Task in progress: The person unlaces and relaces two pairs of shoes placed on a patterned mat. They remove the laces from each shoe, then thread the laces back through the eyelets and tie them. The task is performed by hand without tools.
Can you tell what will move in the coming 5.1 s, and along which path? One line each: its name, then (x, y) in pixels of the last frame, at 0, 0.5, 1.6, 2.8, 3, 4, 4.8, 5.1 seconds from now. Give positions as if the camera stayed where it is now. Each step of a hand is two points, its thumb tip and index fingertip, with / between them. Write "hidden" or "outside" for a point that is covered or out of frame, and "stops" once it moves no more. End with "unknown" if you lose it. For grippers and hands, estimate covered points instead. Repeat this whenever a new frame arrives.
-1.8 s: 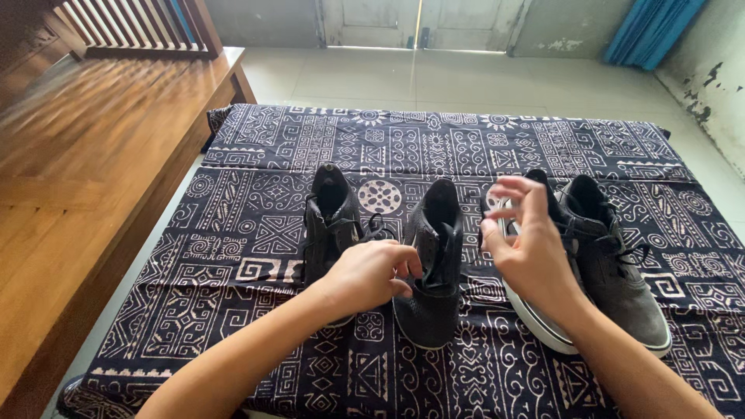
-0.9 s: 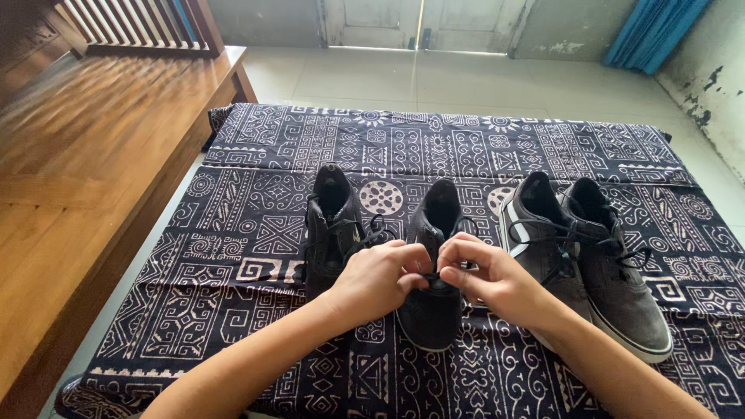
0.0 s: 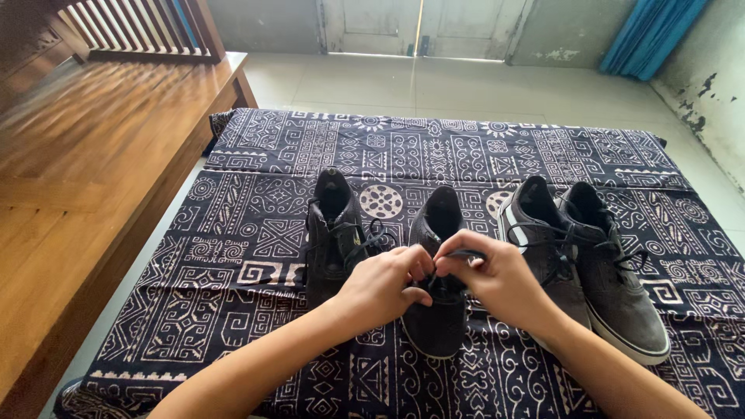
black shoelace: (442, 265) (455, 259) (467, 258) (444, 261) (443, 261) (437, 264) stops
left hand: (432, 301)/(425, 268) (428, 284)/(427, 274) (427, 283)/(432, 274) (409, 276)/(408, 266) (418, 285)/(416, 269) (416, 294)/(408, 286) stops
right hand: (442, 266)/(437, 261) (480, 244)/(475, 236) (457, 261)/(449, 256) (439, 288)/(431, 277) (440, 287)/(433, 275) (448, 286)/(430, 272) (443, 284)/(445, 273) (443, 291)/(452, 285)

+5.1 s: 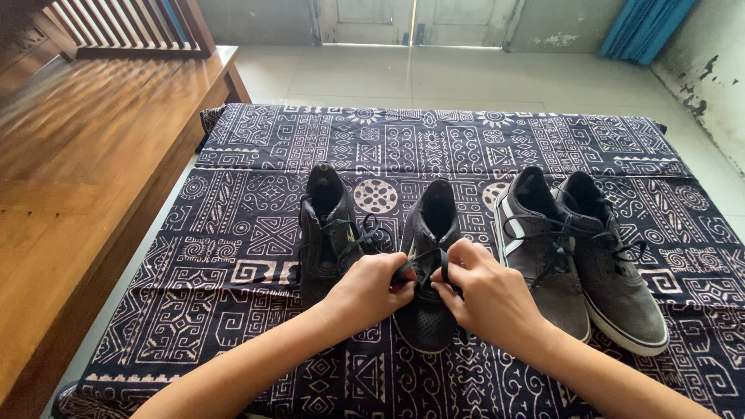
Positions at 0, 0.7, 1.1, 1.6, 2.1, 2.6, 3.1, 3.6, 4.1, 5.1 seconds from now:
black shoelace: (428, 263) (435, 254) (434, 271) (434, 265) (428, 271) (426, 268) (438, 272) (436, 264) (448, 255) (453, 259)
left hand: (411, 286)/(405, 277) (427, 278)/(424, 263) (416, 277)/(417, 255) (406, 270)/(419, 251) (427, 248)/(414, 240) (418, 260)/(418, 250) (431, 277)/(429, 264) (432, 262)/(440, 247) (432, 260)/(432, 251) (435, 254)/(434, 247)
right hand: (437, 286)/(446, 280) (473, 261)/(461, 258) (517, 224)/(509, 227) (462, 286)/(450, 254) (437, 286)/(441, 274) (434, 278)/(435, 273) (453, 281)/(442, 273) (435, 277)/(437, 268) (444, 279)/(440, 260) (429, 284)/(436, 268)

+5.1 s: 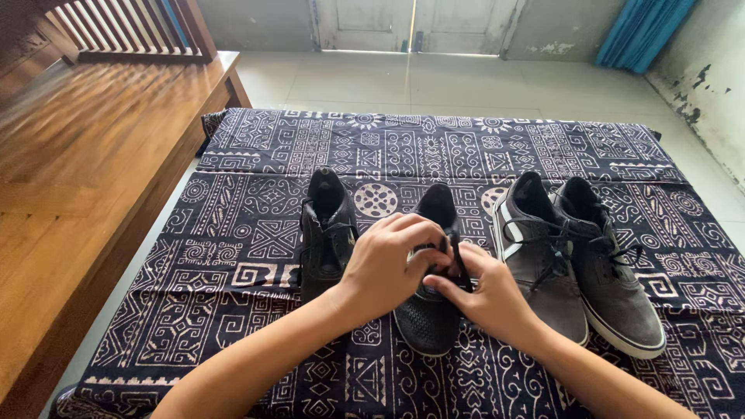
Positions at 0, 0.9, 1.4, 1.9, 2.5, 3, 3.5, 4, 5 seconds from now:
black shoelace: (454, 258) (440, 264) (439, 258) (451, 251) (453, 259) (415, 238) (437, 261) (454, 285) (483, 271)
left hand: (436, 254)/(436, 246) (427, 252)/(427, 245) (426, 252)/(426, 240) (440, 266)/(431, 241) (456, 284)/(456, 241) (353, 173)/(386, 191) (444, 284)/(443, 254) (440, 281)/(450, 259) (455, 276)/(458, 266)
right hand: (430, 283)/(437, 268) (442, 277)/(441, 252) (426, 271)/(429, 261) (444, 262)/(443, 258) (444, 272)/(436, 246) (471, 286)/(481, 273) (460, 260)/(457, 249) (461, 291)/(465, 273) (558, 216)/(556, 209)

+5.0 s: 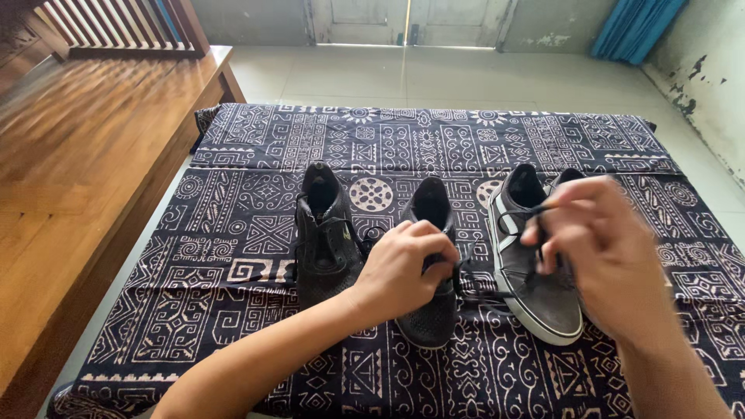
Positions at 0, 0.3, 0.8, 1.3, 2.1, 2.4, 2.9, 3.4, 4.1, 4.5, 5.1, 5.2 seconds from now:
black mesh sneaker: (427, 264) (427, 264) (427, 264) (427, 264) (427, 264) (427, 264) (427, 264) (427, 264) (428, 273) (444, 267) (361, 211) (335, 252)
black mesh sneaker: (325, 243) (325, 243) (325, 243) (325, 243) (325, 243) (325, 243) (325, 243) (325, 243) (335, 257) (363, 258) (368, 266) (368, 266)
black shoelace: (477, 268) (469, 256) (477, 257) (511, 258) (463, 298) (468, 293) (468, 233) (351, 237) (358, 235) (384, 236) (330, 154) (350, 134)
left hand: (449, 273)/(453, 263) (461, 234)/(466, 222) (442, 270)/(456, 261) (438, 275)/(448, 271) (436, 279)/(444, 260) (431, 286)/(446, 271) (441, 244)/(455, 216) (359, 201)/(365, 197) (354, 239)/(348, 208) (374, 235)/(376, 215) (340, 138)/(332, 115) (346, 147)/(334, 100)
right hand: (553, 212)/(550, 206) (470, 285)/(452, 253) (500, 240)/(482, 234) (533, 223)/(515, 215) (473, 291)/(455, 276) (478, 275)/(466, 265) (481, 224)/(463, 203) (427, 255)/(421, 219) (428, 286)/(436, 225) (448, 250)/(456, 236) (371, 176)/(373, 161) (336, 180)/(332, 165)

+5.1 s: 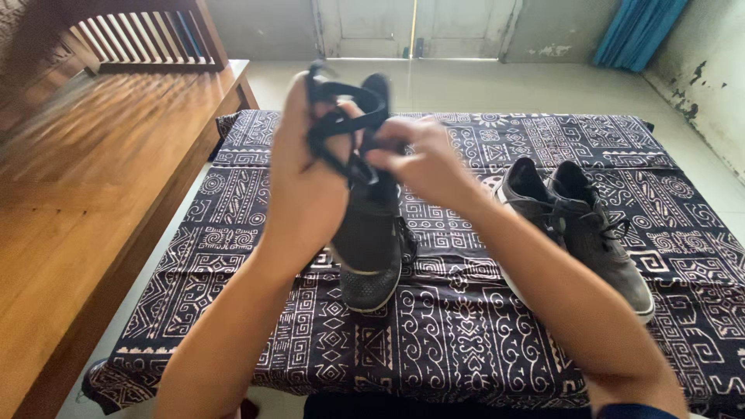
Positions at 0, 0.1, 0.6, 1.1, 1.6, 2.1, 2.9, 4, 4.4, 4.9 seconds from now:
black mesh sneaker: (368, 186) (345, 226) (328, 229) (331, 232) (339, 234) (350, 218) (354, 183) stops
black mesh sneaker: (371, 250) (371, 250) (371, 250) (383, 237) (385, 239) (395, 227) (398, 197) stops
gray sneaker with white stripe: (536, 241) (536, 241) (536, 241) (536, 241) (539, 242) (498, 230) (465, 220) stops
gray sneaker with white stripe: (597, 242) (597, 242) (597, 242) (597, 242) (598, 242) (558, 239) (531, 249) (555, 209) stops
black shoelace: (342, 126) (359, 113) (338, 191) (368, 224) (367, 216) (381, 211) hidden (352, 195) stops
black shoelace: (548, 221) (548, 221) (548, 221) (548, 221) (548, 221) (548, 221) (548, 221) (468, 204) (457, 150) (485, 171)
left hand: (350, 117)/(343, 98) (355, 129)/(344, 88) (330, 186)/(326, 169) (385, 218)/(372, 196) (386, 214)/(369, 198) (394, 208)/(377, 196) (378, 209)/(409, 166) (465, 183)/(453, 177) (341, 69)/(362, 77) (461, 156)/(474, 144)
right hand: (376, 161)/(378, 149) (345, 166)/(342, 154) (342, 215)/(347, 195) (523, 220)/(549, 190) (523, 215)/(539, 202) (483, 201)/(499, 200) (500, 220)/(513, 213) (486, 226)/(489, 203) (552, 158)/(549, 158) (542, 146)/(543, 131)

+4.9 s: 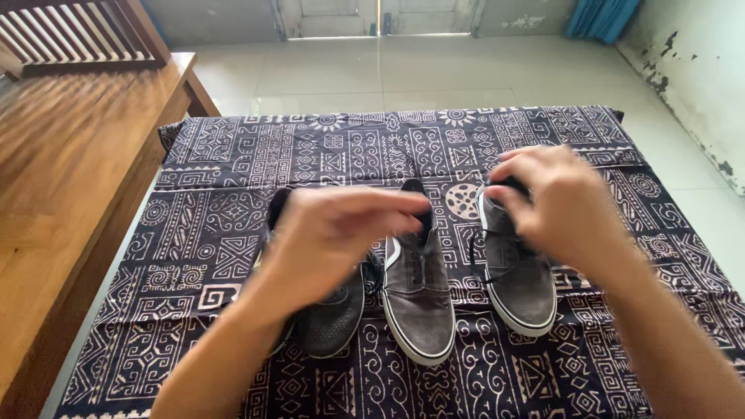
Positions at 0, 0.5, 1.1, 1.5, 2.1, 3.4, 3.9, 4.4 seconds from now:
black shoelace: (431, 227) (432, 244) (410, 285) (406, 301) (412, 295) (409, 285) (404, 272) (418, 253)
left hand: (396, 225)/(410, 209) (423, 252)/(413, 234) (407, 285)/(412, 267) (390, 291)/(388, 283) (405, 295)/(395, 289) (403, 288)/(395, 272) (398, 282)/(405, 240) (397, 268)/(404, 259)
right hand: (494, 192)/(495, 174) (460, 250)/(448, 234) (430, 279)/(422, 269) (426, 288)/(429, 278) (425, 268)/(422, 245) (421, 288)/(416, 265) (423, 275)/(426, 263) (467, 195)/(466, 191)

